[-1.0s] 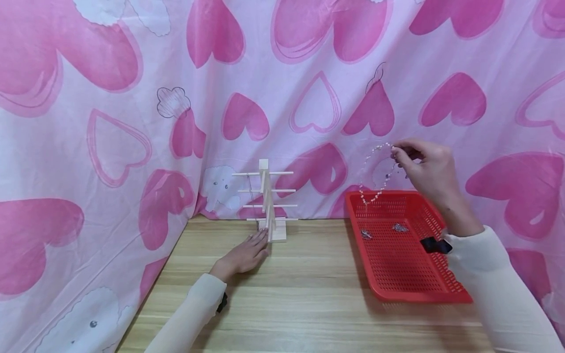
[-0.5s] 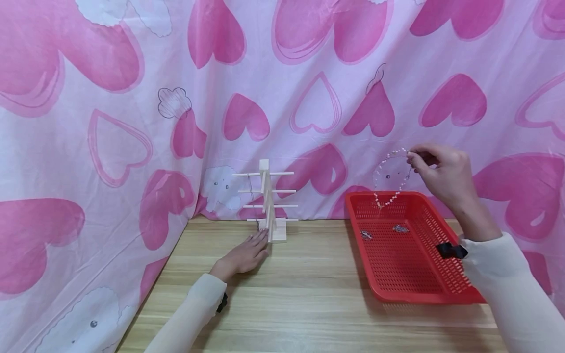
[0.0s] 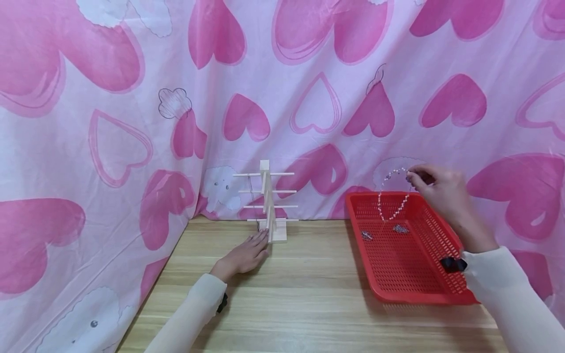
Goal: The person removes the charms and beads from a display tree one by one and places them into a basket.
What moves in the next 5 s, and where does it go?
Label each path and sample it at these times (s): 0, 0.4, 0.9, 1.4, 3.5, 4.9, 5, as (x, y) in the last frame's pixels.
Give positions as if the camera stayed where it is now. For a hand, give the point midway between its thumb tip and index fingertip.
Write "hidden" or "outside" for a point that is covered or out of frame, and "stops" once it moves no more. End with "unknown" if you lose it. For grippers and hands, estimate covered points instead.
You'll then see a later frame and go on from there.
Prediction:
white pearl bead bracelet: (395, 194) (393, 206) (386, 221) (389, 226) (396, 233) stops
right hand: (412, 174) (407, 187) (398, 205) (403, 210) (413, 218) (316, 207) (311, 209)

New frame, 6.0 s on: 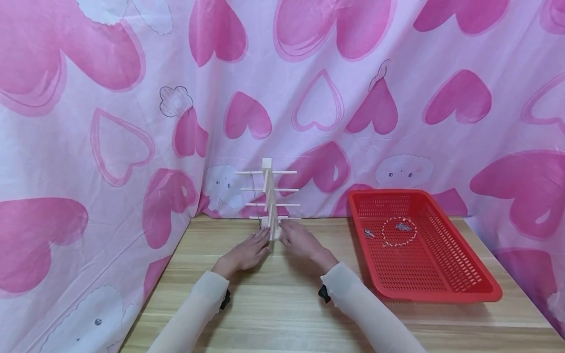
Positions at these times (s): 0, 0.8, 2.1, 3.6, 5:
thin chain necklace with silver pendant: (256, 199) (256, 199) (256, 199) (255, 199) (241, 200)
left hand: (271, 241) (270, 241) (257, 208) (254, 177) (236, 174)

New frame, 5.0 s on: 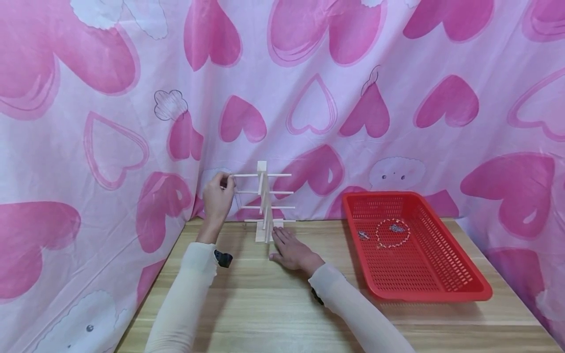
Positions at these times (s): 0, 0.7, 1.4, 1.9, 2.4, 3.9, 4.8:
thin chain necklace with silver pendant: (237, 203) (234, 205) (235, 209) (236, 209) (239, 214) (277, 210) (310, 202)
left hand: (231, 177) (225, 179) (226, 180) (226, 182) (229, 185) (275, 174) (316, 166)

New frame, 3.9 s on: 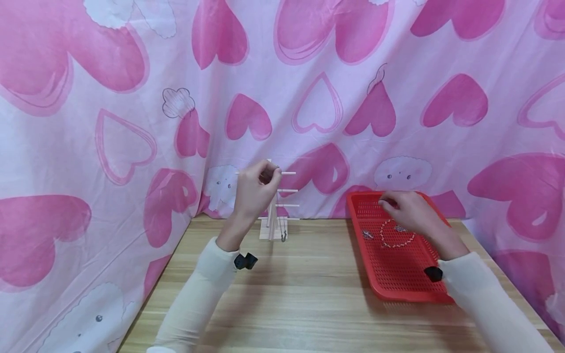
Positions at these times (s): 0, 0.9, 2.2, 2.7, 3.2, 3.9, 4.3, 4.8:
thin chain necklace with silver pendant: (281, 208) (314, 201) (380, 200) (397, 213) (411, 229) (413, 245) (413, 252) (412, 259)
left hand: (279, 172) (320, 164) (387, 165) (421, 176) (434, 196) (438, 217) (438, 230) (434, 243)
right hand: (381, 206) (439, 225) (442, 239) stops

